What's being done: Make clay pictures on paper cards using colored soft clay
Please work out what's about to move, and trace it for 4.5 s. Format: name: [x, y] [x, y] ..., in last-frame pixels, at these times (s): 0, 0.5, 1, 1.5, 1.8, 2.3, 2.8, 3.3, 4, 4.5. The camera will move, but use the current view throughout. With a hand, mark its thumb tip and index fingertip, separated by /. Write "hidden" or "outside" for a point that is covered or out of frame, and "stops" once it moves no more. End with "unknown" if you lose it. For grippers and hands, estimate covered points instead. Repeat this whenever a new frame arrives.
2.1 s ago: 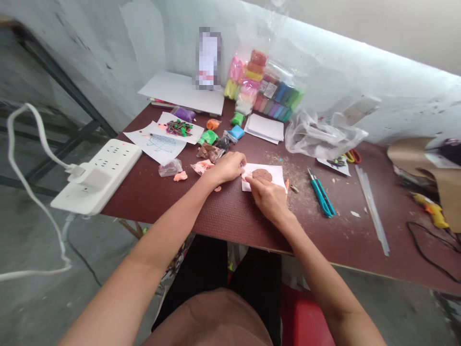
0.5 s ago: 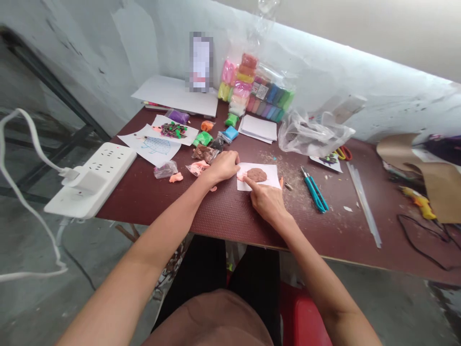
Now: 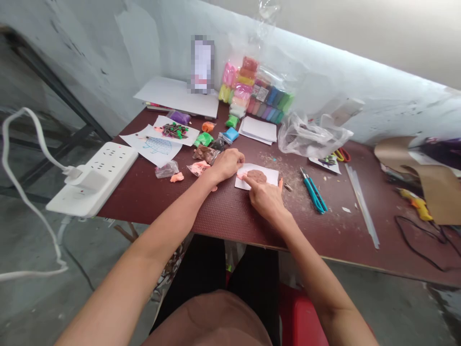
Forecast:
left hand: [238, 163]/[242, 165] [237, 163]/[241, 163] [237, 163]/[241, 162] [237, 164]/[242, 161] [237, 164]/[241, 163] [237, 163]/[240, 166] [237, 164]/[240, 165] [237, 164]/[240, 166] [238, 161]/[242, 157] [256, 159]/[249, 160]
right hand: [254, 188]/[243, 176] [256, 178]/[247, 171] [258, 189]/[248, 177] [257, 189]/[246, 177] [258, 190]/[247, 177] [258, 191]/[245, 179] [253, 186]/[241, 176] [253, 189]/[240, 176] [264, 178]/[269, 185] [247, 162]/[249, 160]

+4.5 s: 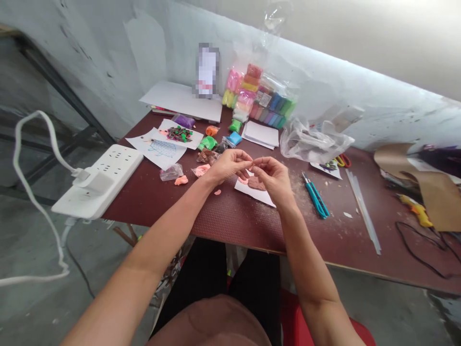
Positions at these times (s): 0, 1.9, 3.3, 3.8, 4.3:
left hand: [259, 164]/[253, 164] [239, 167]/[238, 173] [239, 171]/[239, 176] stops

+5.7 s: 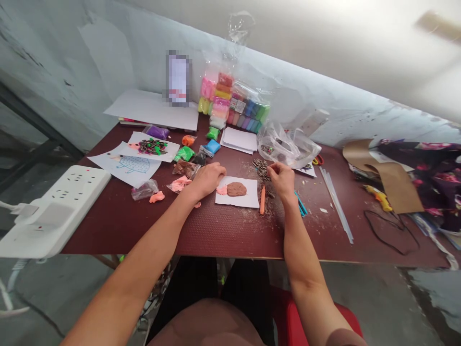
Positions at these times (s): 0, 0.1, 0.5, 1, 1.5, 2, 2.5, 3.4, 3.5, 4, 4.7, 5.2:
left hand: [220, 173]/[223, 177] [219, 172]/[221, 177] [220, 173]/[223, 176] [220, 173]/[223, 176] [220, 172]/[223, 175] [220, 172]/[223, 175] [220, 173]/[223, 175] [220, 172]/[223, 175] [220, 172]/[223, 175] [219, 171]/[222, 174] [214, 168]/[222, 167] [203, 156]/[209, 154]
right hand: [267, 168]/[265, 170] [259, 174]/[257, 176] [238, 194]/[230, 192] [238, 194]/[226, 193] [236, 194]/[223, 191] [233, 194]/[218, 192] [234, 194]/[221, 191] [235, 194]/[224, 192] [235, 194]/[224, 193] [235, 193]/[225, 194] [238, 190]/[229, 194] [226, 191]/[218, 192]

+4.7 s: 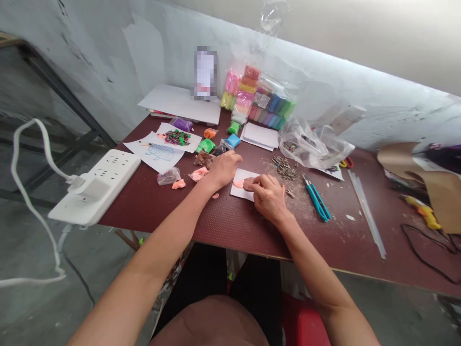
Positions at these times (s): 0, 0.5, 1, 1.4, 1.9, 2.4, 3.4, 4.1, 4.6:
small packet of peach-pink clay: [199, 174] [202, 173] [205, 172] [208, 171] [205, 177] [219, 170] [181, 167] stops
left hand: [233, 162]/[241, 162] [224, 149]/[230, 148] [218, 143]/[225, 142] [212, 144]/[219, 143] [212, 143]/[218, 143] [230, 154]/[228, 158] [231, 172]/[237, 168] [232, 168]/[239, 163] [223, 156]/[223, 156]
right hand: [257, 186]/[246, 190] [244, 185]/[236, 186] [226, 174]/[229, 181] [210, 172]/[213, 176] [213, 172]/[212, 176] [233, 164]/[231, 164] [250, 178]/[240, 178] [253, 174]/[244, 171] [231, 168]/[230, 170]

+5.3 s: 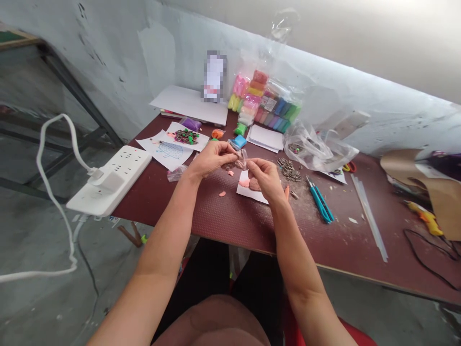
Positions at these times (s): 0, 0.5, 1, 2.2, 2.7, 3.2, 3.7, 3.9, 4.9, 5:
small clear packet of black clay: [240, 158] [243, 162] [241, 163] [241, 163] [241, 164] [239, 167] [239, 167] [226, 166] [227, 156] [227, 155]
left hand: [240, 158]/[237, 159] [247, 161]/[242, 161] [245, 161]/[240, 163] [251, 158]/[242, 162] [254, 156]/[241, 166] [243, 163]/[240, 166] [244, 166]/[242, 161] [227, 163]/[230, 162] [253, 156]/[239, 160] [253, 153]/[237, 162]
right hand: [244, 159]/[243, 166] [247, 163]/[248, 171] [242, 165]/[244, 172] [242, 165]/[242, 162] [245, 164]/[241, 163] [240, 166]/[242, 171] [239, 168]/[245, 172] [256, 156]/[256, 163] [251, 160]/[251, 155] [254, 160]/[252, 157]

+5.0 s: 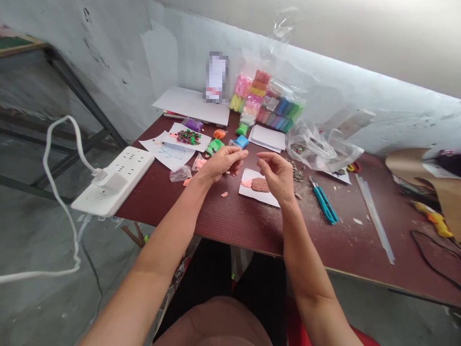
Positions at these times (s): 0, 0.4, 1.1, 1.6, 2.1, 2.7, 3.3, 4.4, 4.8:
left hand: [255, 153]/[239, 162] [257, 164]/[252, 171] [265, 159]/[260, 175] [248, 164]/[251, 165] [237, 185]/[242, 178] stops
right hand: [256, 161]/[254, 157] [250, 164]/[251, 167] [250, 166]/[260, 169] [253, 170]/[251, 173] [244, 179]/[240, 181] [248, 180]/[240, 182] [247, 180]/[238, 182] [246, 182]/[237, 183] [247, 183]/[238, 187]

